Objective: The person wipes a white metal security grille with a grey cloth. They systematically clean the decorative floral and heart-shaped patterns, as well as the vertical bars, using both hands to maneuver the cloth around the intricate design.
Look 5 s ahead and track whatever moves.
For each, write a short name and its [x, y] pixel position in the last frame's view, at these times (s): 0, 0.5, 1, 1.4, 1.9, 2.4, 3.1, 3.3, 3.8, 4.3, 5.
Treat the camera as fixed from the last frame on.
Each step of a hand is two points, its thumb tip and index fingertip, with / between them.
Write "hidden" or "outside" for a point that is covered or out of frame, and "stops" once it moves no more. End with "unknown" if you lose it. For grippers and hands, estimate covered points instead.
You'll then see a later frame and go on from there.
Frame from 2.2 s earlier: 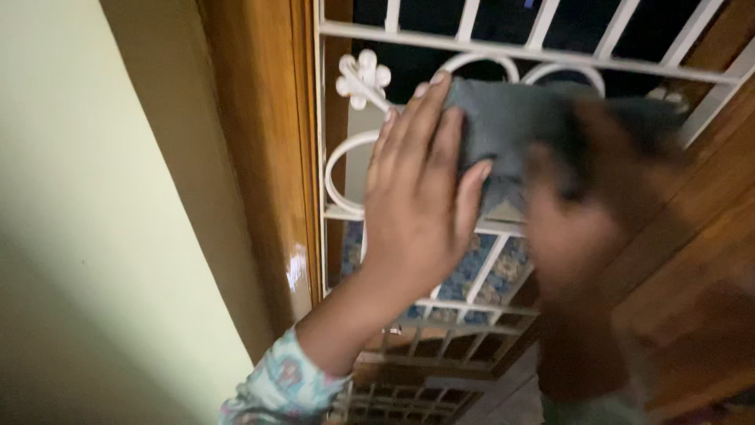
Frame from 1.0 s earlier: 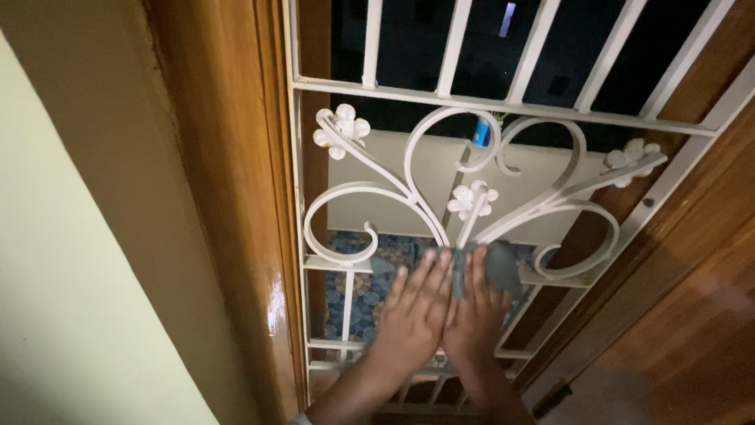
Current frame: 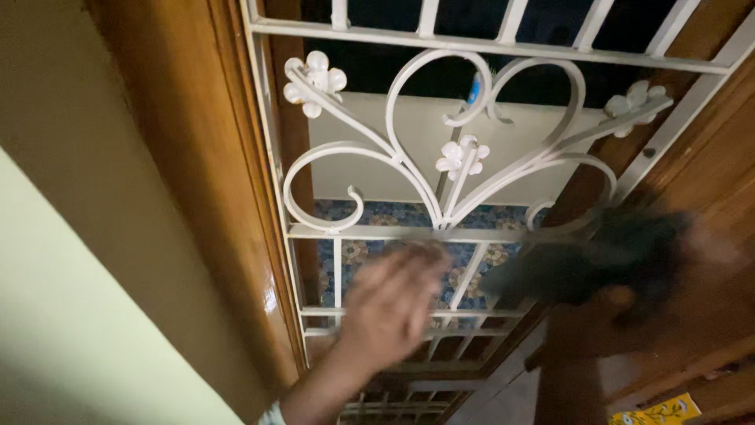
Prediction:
grey cloth: [596, 262] [600, 199] [573, 243] [567, 258] [556, 321] [458, 285] [447, 311] [440, 319] [436, 321] [401, 298] [401, 347]
left hand: [432, 277]/[444, 258] [382, 215]/[374, 190] [380, 217]/[374, 193] [380, 221]/[371, 198] [383, 221]/[366, 220] [392, 234]/[368, 232] [388, 232]/[367, 227] [388, 227]/[369, 225] [386, 224]/[367, 222] [389, 230]/[369, 231] [394, 240]/[370, 227]
right hand: [609, 280]/[631, 251] [555, 199]/[618, 167] [541, 256]/[543, 236] [543, 273]/[543, 262] [562, 298]/[557, 290] [486, 264]/[498, 254] [461, 287]/[472, 291] [448, 300]/[458, 297] [453, 311]/[464, 305] [430, 258]/[434, 240] [414, 308]/[425, 294]

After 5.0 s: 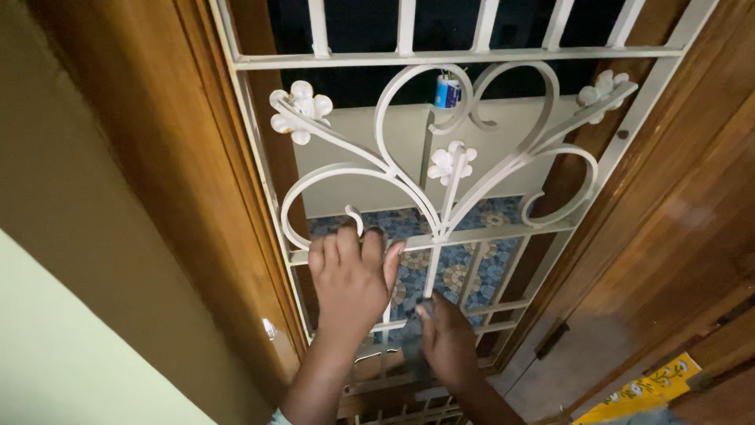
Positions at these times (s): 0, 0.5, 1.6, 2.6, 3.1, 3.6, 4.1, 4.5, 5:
grey cloth: [416, 348] [432, 350] [459, 371] [403, 326] [380, 284] [380, 285] [372, 284] [367, 310] [370, 322]
left hand: [401, 245]/[375, 236] [411, 263]/[379, 230] [454, 333]/[443, 320] [352, 322]/[340, 311] [352, 281]/[333, 261] [352, 282]/[341, 265] [352, 285]/[337, 268] [347, 317]/[338, 308] [342, 339]/[335, 326]
right hand: [423, 308]/[431, 292] [451, 338]/[439, 310] [488, 346]/[473, 310] [446, 309]/[428, 284] [405, 280]/[410, 258] [399, 277]/[400, 260] [392, 289]/[399, 262] [388, 314]/[393, 301] [395, 326]/[400, 314]

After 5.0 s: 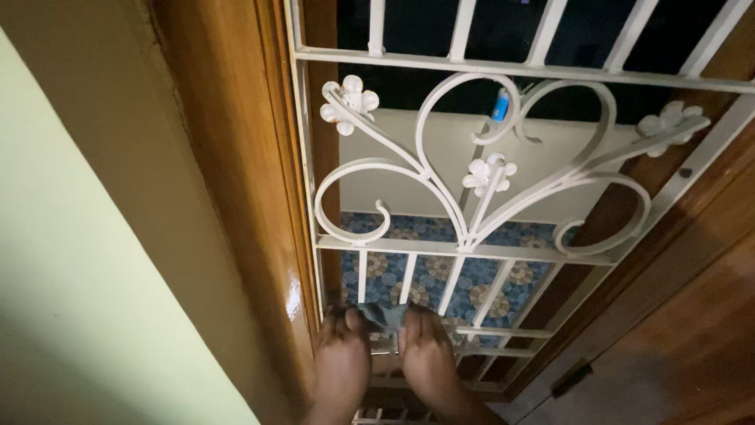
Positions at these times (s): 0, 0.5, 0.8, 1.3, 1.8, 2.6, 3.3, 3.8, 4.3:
grey cloth: [382, 316] [385, 338] [417, 362] [599, 321] [593, 100] [603, 119] [471, 195] [471, 77] [452, 199]
left hand: [353, 326]/[348, 313] [371, 344]/[372, 322] [412, 371]/[406, 352] [473, 356]/[457, 351] [382, 176]/[359, 147] [388, 189]/[358, 149] [395, 202]/[352, 151] [395, 199]/[354, 156] [388, 176]/[369, 165]
right hand: [406, 326]/[413, 315] [406, 344]/[402, 334] [450, 357]/[443, 352] [620, 345]/[622, 327] [565, 111]/[627, 36] [544, 179]/[564, 137] [480, 212]/[483, 176] [424, 134]/[430, 88] [440, 235]/[424, 216]

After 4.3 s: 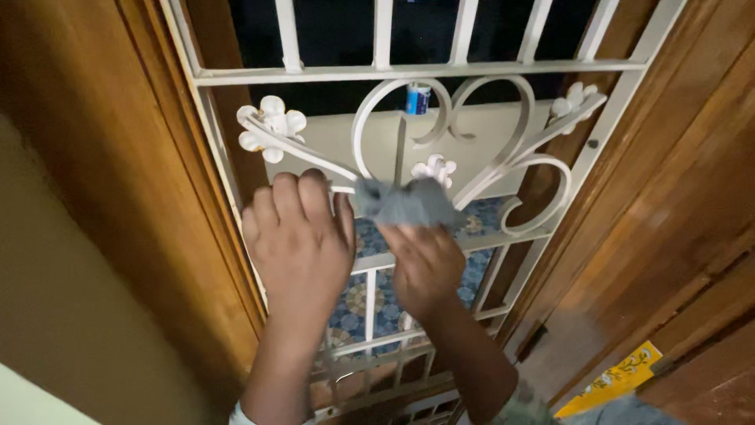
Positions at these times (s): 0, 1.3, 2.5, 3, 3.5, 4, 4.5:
grey cloth: [407, 204] [574, 125] [623, 148] [666, 89] [603, 241] [525, 346] [467, 248]
left hand: [340, 195]/[317, 187] [349, 205]/[317, 178] [346, 201]/[312, 176] [347, 207]/[312, 180] [342, 201]/[309, 181] [339, 201]/[306, 177] [349, 209]/[315, 180]
right hand: [403, 243]/[383, 227] [539, 161]/[563, 132] [592, 172]/[623, 155] [603, 134]/[654, 106] [552, 254]/[557, 243] [512, 362]/[519, 350] [466, 279]/[469, 255]

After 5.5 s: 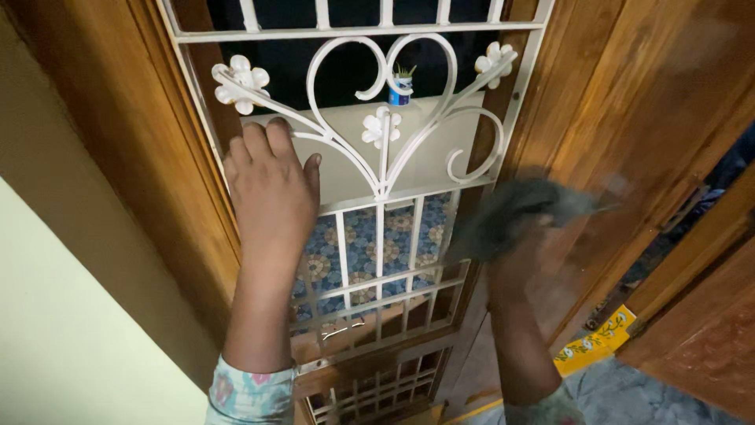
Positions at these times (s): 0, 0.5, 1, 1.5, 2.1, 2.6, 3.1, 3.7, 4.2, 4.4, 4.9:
grey cloth: [519, 215] [455, 162] [462, 203] [443, 263] [447, 218] [442, 224] [436, 249] [495, 276] [565, 57] [581, 59] [564, 116]
right hand: [525, 212]/[518, 204] [443, 157]/[466, 138] [451, 219]/[451, 205] [445, 275]/[449, 259] [458, 202]/[460, 191] [456, 203]/[457, 193] [432, 243]/[446, 241] [542, 265]/[537, 252] [537, 62]/[549, 62] [545, 82]/[551, 71] [526, 133]/[560, 111]

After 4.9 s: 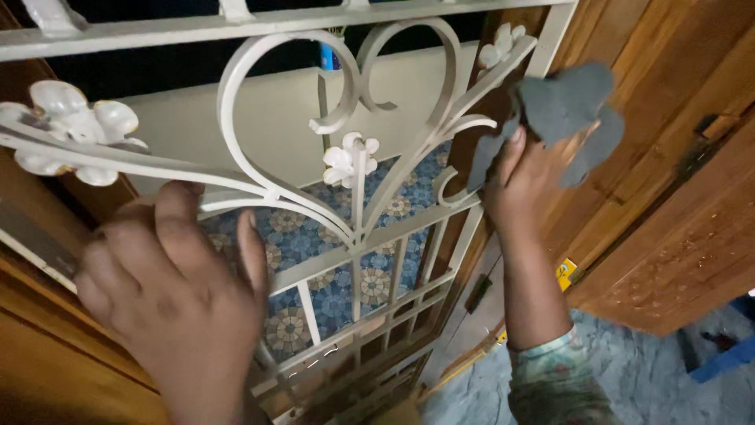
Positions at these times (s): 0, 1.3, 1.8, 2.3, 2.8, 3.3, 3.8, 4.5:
grey cloth: [560, 116] [430, 252] [428, 266] [422, 292] [418, 283] [398, 278] [389, 305] [417, 350]
left hand: [245, 224]/[175, 200] [249, 239]/[186, 206] [261, 236]/[199, 200] [263, 245]/[193, 201] [261, 236]/[195, 199] [253, 224]/[187, 199] [262, 224]/[197, 200] [362, 347]/[316, 303]
right hand: [516, 137]/[554, 108] [440, 220]/[435, 207] [440, 239]/[430, 235] [425, 294]/[433, 275] [426, 267]/[418, 257] [418, 252]/[410, 259] [397, 291]/[401, 285] [445, 360]/[425, 352]

